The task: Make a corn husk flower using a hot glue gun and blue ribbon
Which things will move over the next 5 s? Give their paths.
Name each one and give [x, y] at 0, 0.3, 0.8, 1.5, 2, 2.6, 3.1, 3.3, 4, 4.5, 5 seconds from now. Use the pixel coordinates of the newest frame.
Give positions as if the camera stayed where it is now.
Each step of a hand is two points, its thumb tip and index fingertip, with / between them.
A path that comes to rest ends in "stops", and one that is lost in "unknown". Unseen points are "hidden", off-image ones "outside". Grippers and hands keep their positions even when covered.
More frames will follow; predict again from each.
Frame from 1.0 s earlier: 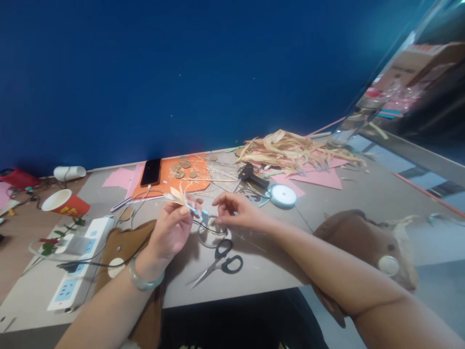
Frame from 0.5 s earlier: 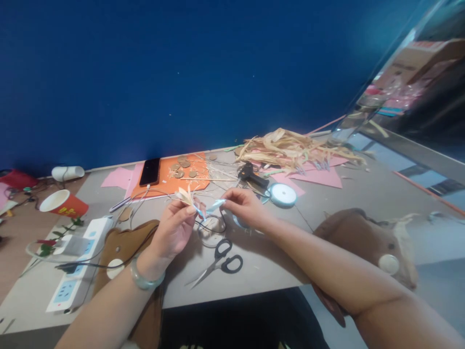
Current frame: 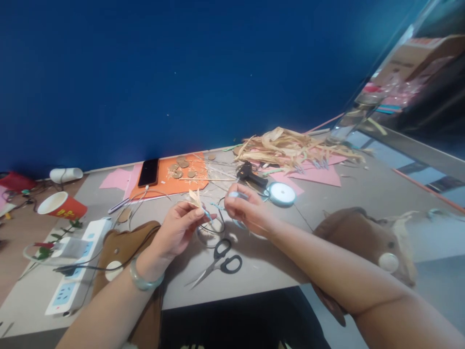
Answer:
light blue ribbon strand: [231, 197] [210, 213] [219, 200] [212, 216] stops
right hand: [225, 199]/[233, 201] [215, 210]/[219, 211] [222, 196]/[231, 205] [214, 218]/[217, 217] [213, 219]/[213, 220] [216, 219]/[214, 221] [219, 218]/[213, 220] [220, 220]/[215, 219] [220, 219]/[214, 220] [222, 222]/[214, 223] [222, 220]/[216, 218]

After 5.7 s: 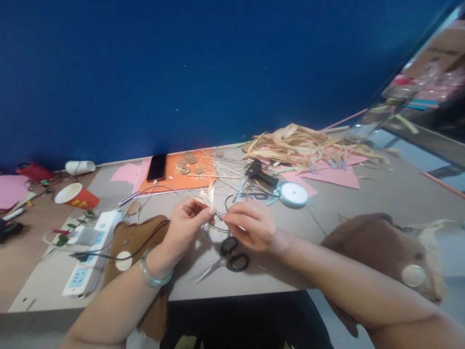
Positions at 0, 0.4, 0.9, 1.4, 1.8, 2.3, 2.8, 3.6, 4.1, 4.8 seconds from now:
corn husk flower on a stick: [209, 198] [197, 187] [198, 189] [202, 192] [206, 195] [206, 196] [226, 181] [225, 174] stops
light blue ribbon strand: [219, 215] [230, 200] [233, 193] [234, 206] [220, 210] [221, 206] [225, 204] [230, 202] stops
black smartphone: [157, 168] [157, 168] [157, 168] [157, 168] [157, 168] [157, 168] [157, 168] [161, 163] [156, 157] [148, 148]
left hand: [217, 207]/[209, 212] [205, 195]/[200, 199] [207, 197]/[201, 201] [210, 200]/[204, 205] [215, 204]/[209, 210] [217, 206]/[212, 211] [217, 203]/[215, 206] [168, 166]/[156, 162] unknown
right hand: [230, 223]/[223, 220] [232, 206]/[227, 207] [236, 186]/[234, 185] [232, 198]/[241, 201] [219, 226]/[223, 216] [224, 215]/[226, 218] [231, 194]/[234, 200] [234, 191]/[237, 197] stops

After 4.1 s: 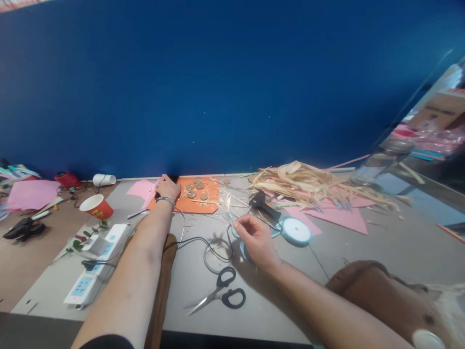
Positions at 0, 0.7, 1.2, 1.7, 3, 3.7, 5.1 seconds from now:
corn husk flower on a stick: [226, 204] [226, 204] [226, 203] [229, 201] [227, 209] [219, 214] [222, 208]
black smartphone: [169, 178] [163, 170] [171, 177] [168, 189] stops
right hand: [234, 222]/[236, 227] [234, 222]/[236, 228] [234, 222]/[236, 227] [237, 218]/[239, 222] [233, 223]/[235, 227] [230, 231]/[231, 236] [231, 226]/[234, 230]

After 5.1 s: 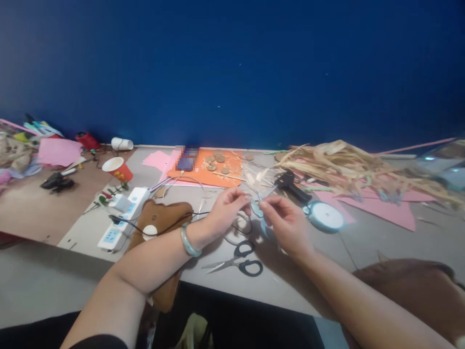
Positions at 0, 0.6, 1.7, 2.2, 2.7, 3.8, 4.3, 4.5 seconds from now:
corn husk flower on a stick: [254, 182] [257, 183] [258, 183] [258, 182] [257, 180] [284, 171] [271, 182] [262, 182]
light blue ribbon strand: [258, 207] [259, 203] [260, 203] [260, 202] [256, 209] [273, 219] [267, 211] [266, 207]
left hand: [253, 194]/[247, 200] [254, 192]/[250, 214] [256, 196]/[252, 206] [257, 195]/[251, 209] [220, 164]/[215, 171] [243, 206]/[245, 193] [262, 195]/[254, 191] [265, 202]/[260, 196]
right hand: [262, 202]/[264, 207] [260, 202]/[263, 206] [261, 202]/[264, 206] [261, 201]/[264, 206] [260, 201]/[264, 206] [282, 195]/[282, 197] [273, 198]/[274, 204] [267, 202]/[268, 208]

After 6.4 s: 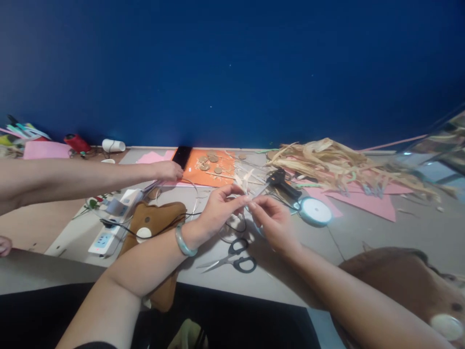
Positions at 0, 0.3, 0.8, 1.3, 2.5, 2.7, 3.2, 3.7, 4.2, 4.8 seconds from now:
corn husk flower on a stick: [244, 182] [244, 182] [244, 182] [245, 181] [243, 183] [243, 182] [235, 180] stops
light blue ribbon strand: [249, 206] [249, 205] [249, 204] [250, 201] [249, 202] stops
left hand: [252, 197]/[248, 195] [251, 196]/[244, 196] [253, 196]/[244, 195] [252, 195]/[243, 194] [249, 194]/[242, 195] [250, 194]/[243, 197] [244, 188]/[239, 194] stops
right hand: [250, 202]/[251, 209] [249, 202]/[251, 209] [250, 202]/[252, 208] [250, 202]/[252, 208] [250, 203]/[251, 208] [249, 203]/[251, 209] [258, 195]/[248, 202] [248, 202]/[250, 200] [253, 198]/[252, 199] [260, 194]/[252, 200]

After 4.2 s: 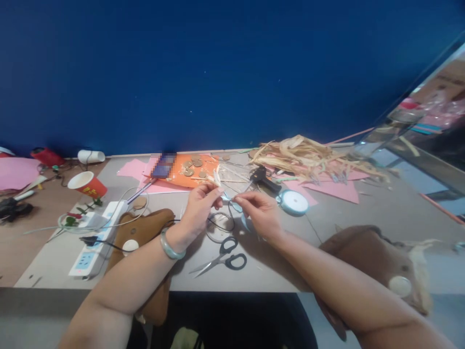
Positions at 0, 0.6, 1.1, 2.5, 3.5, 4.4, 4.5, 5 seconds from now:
corn husk flower on a stick: [216, 181] [218, 182] [225, 183] [224, 183] [220, 179] [230, 187] [233, 190] [239, 193]
light blue ribbon strand: [228, 199] [230, 200] [234, 201] [235, 203] [232, 201] [236, 204] [235, 205] [243, 212]
left hand: [226, 187]/[221, 193] [226, 187]/[221, 193] [231, 193]/[227, 198] [237, 199]/[235, 197] [235, 193]/[222, 202] [240, 204]/[225, 207] [239, 207]/[226, 208] [243, 213]/[234, 202]
right hand: [237, 197]/[236, 198] [243, 192]/[236, 199] [235, 202]/[236, 203] [234, 201]/[234, 207] [243, 193]/[240, 209] [237, 201]/[239, 198] [234, 206]/[236, 200] [239, 198]/[244, 205]

